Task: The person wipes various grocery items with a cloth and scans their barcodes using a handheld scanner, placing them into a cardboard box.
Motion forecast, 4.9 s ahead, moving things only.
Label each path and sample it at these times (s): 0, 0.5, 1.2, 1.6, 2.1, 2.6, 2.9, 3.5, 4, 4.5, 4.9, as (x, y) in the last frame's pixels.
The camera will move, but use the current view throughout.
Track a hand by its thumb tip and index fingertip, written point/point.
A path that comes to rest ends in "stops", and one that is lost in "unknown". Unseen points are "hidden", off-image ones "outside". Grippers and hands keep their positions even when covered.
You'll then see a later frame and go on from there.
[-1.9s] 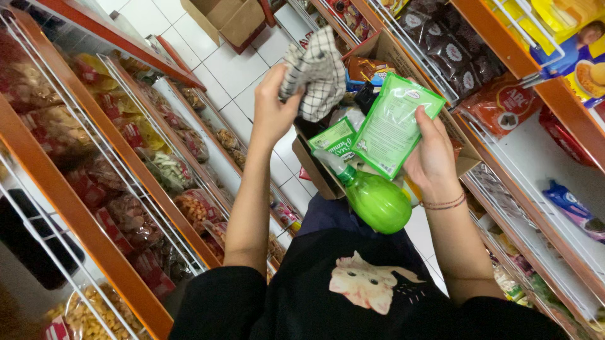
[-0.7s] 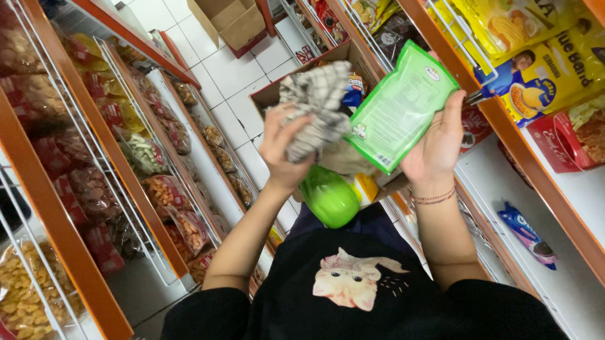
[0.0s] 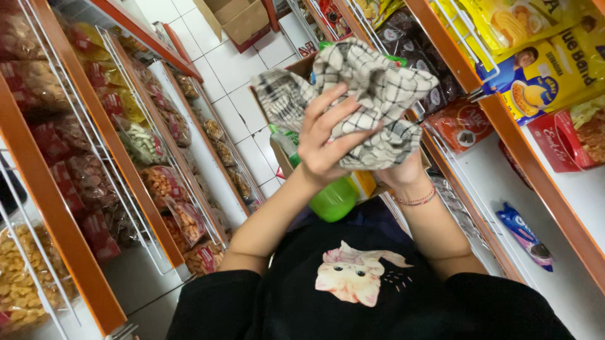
green Maestro mayonnaise pouch: (389, 62) (372, 62) (427, 109) (422, 116) (426, 113) (454, 96) (472, 83) (480, 86) (486, 104) (446, 136) (440, 147)
checkered cloth: (359, 102) (366, 109) (298, 94) stops
black handheld barcode scanner: (337, 103) (337, 103) (337, 103) (337, 103) (337, 103) (374, 61) (408, 160) (403, 173) (382, 103) (369, 134) (369, 134)
left hand: (383, 139)/(375, 119) (381, 141)/(378, 127) (331, 90)/(323, 51) (352, 112)/(356, 110) (336, 110)/(364, 98) (369, 128)/(374, 82) (405, 194)/(404, 170) (401, 209)/(400, 189) (371, 137)/(364, 98) (409, 173)/(419, 123) (418, 175)/(431, 143)
right hand: (402, 120)/(373, 89) (385, 121)/(368, 101) (451, 112)/(404, 97) (424, 119)/(419, 104) (429, 126)/(437, 92) (449, 111)/(473, 76) (470, 100)/(492, 67) (479, 99)/(504, 67) (467, 119)/(509, 95) (459, 151)/(466, 122) (428, 180)/(474, 150)

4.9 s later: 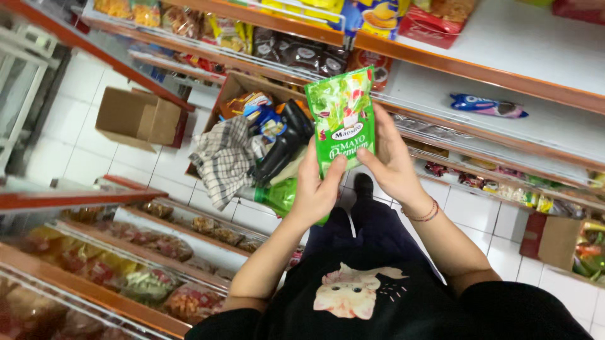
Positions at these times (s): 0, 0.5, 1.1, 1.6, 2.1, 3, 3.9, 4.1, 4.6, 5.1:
green Maestro mayonnaise pouch: (342, 119) (439, 136) (564, 151) outside outside outside outside outside outside outside
left hand: (342, 155)/(333, 122) (453, 181)/(457, 150) outside outside outside outside outside outside outside (589, 105)/(604, 97)
right hand: (355, 150)/(370, 101) (468, 165)/(492, 134) outside outside outside outside outside outside outside outside

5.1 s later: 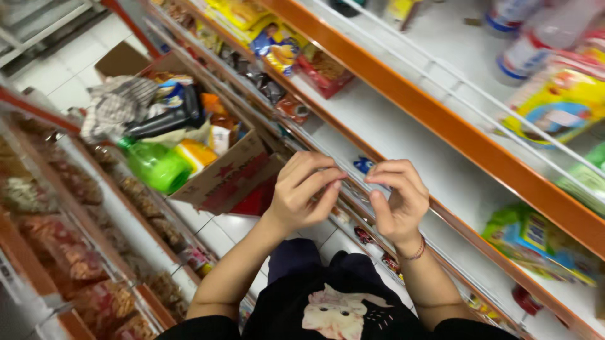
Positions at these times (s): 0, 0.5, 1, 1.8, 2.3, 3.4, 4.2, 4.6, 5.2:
green Maestro mayonnaise pouch: hidden hidden hidden (87, 147) (87, 137) (106, 96) (160, 138) (209, 131) (163, 128)
checkered cloth: (118, 106) (118, 106) (88, 136) (53, 135) (15, 122) outside stops
beige cloth: (184, 135) (184, 135) (184, 135) (184, 135) (184, 135) (184, 135) (184, 135) (184, 167) (104, 93)
left hand: (337, 180)/(338, 174) (163, 187)/(160, 180) (100, 143)/(59, 109) (23, 124)/(11, 110) (6, 117)/outside (88, 143)/(87, 117) (84, 112)/(81, 94) (153, 177)/(151, 172) (92, 123)/(93, 113)
right hand: (373, 185)/(372, 178) (218, 159)/(210, 154) (148, 133)/(138, 129) (90, 140)/(88, 125) (97, 125)/(104, 121) (153, 90)/(156, 91) (161, 129)/(161, 115) (220, 112)/(214, 108) (174, 117)/(174, 102)

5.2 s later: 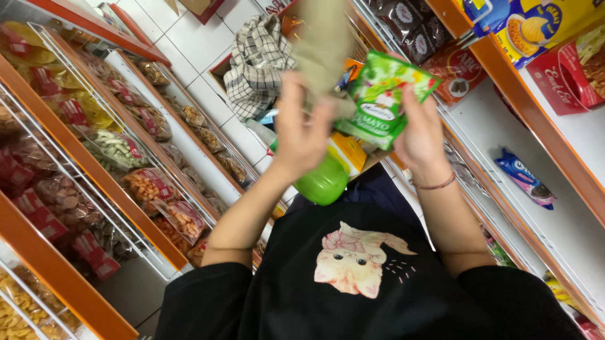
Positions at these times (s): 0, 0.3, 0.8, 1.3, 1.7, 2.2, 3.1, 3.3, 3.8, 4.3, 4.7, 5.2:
green Maestro mayonnaise pouch: (388, 99) (383, 85) (372, 46) (387, 74) (379, 67) (355, 114) (380, 62) (340, 83) (334, 68) (324, 49) (343, 45) (356, 46)
checkered cloth: (257, 68) (257, 68) (257, 68) (257, 68) (257, 68) (257, 68) (257, 68) (234, 75) (287, 89) (307, 127) (239, 88) (244, 78)
beige cloth: (320, 52) (381, 95) (386, 99) (319, 102) (366, 142) (333, 65) (301, 152) stops
left hand: (329, 94)/(319, 80) (379, 121)/(399, 93) (373, 127)/(399, 96) (346, 137)/(341, 104) (358, 160)/(379, 146) (353, 102)/(335, 50) (245, 104)/(219, 46) (235, 107)/(221, 80) (330, 129)/(308, 78) (314, 134)/(320, 114) (237, 100)/(248, 80) (261, 99)/(257, 72)
right hand: (409, 88)/(392, 65) (387, 109)/(371, 73) (431, 79)/(371, 40) (408, 65)/(408, 32) (411, 52)/(376, 44) (379, 100)/(342, 81) (399, 60)/(398, 22) (352, 72)/(341, 50) (351, 84)/(314, 59) (378, 40)/(331, 12) (375, 33)/(349, 15) (381, 28)/(356, 10)

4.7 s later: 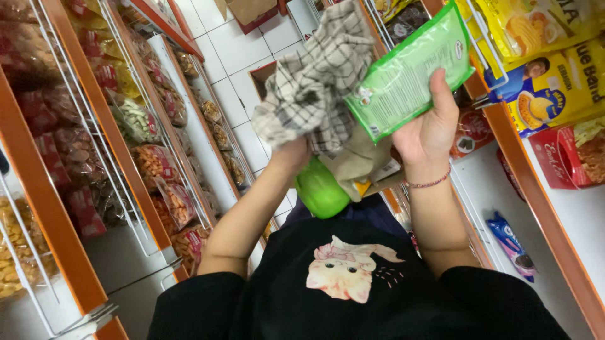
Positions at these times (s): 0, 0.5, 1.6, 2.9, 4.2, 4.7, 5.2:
green Maestro mayonnaise pouch: (412, 74) (426, 78) (391, 110) (439, 93) (480, 80) (487, 81) (468, 115)
checkered cloth: (317, 83) (321, 76) (377, 43) (301, 99) stops
black handheld barcode scanner: (323, 141) (323, 141) (323, 141) (323, 141) (422, 143) (422, 151) (400, 112)
beige cloth: (359, 159) (359, 159) (359, 159) (344, 74) (363, 86) stops
left hand: (296, 95)/(309, 82) (318, 101)/(319, 77) (379, 57)/(352, 15) (335, 36)/(332, 37) (409, 181)/(408, 150) (410, 186)/(409, 158) (388, 143)/(379, 115)
right hand: (444, 72)/(424, 51) (452, 69)/(434, 47) (428, 121)/(389, 98) (443, 99)/(449, 80) (482, 91)/(483, 68) (486, 93)/(491, 72) (455, 125)/(479, 108)

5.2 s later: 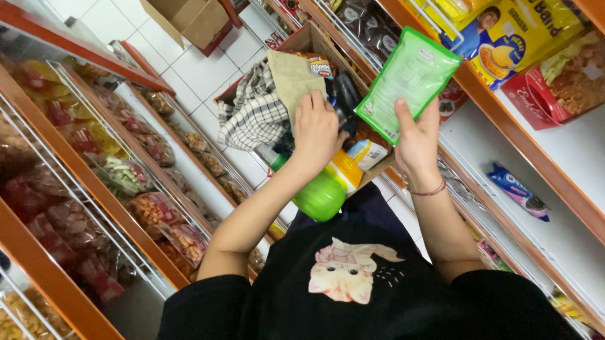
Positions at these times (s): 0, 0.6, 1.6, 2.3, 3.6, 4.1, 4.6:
green Maestro mayonnaise pouch: (408, 86) (486, 101) outside outside outside outside outside
black handheld barcode scanner: (344, 102) (359, 109) stops
left hand: (344, 135)/(325, 111) (447, 152)/(473, 93) outside outside outside outside outside
right hand: (399, 100)/(417, 75) (498, 136)/(480, 89) outside outside outside outside outside

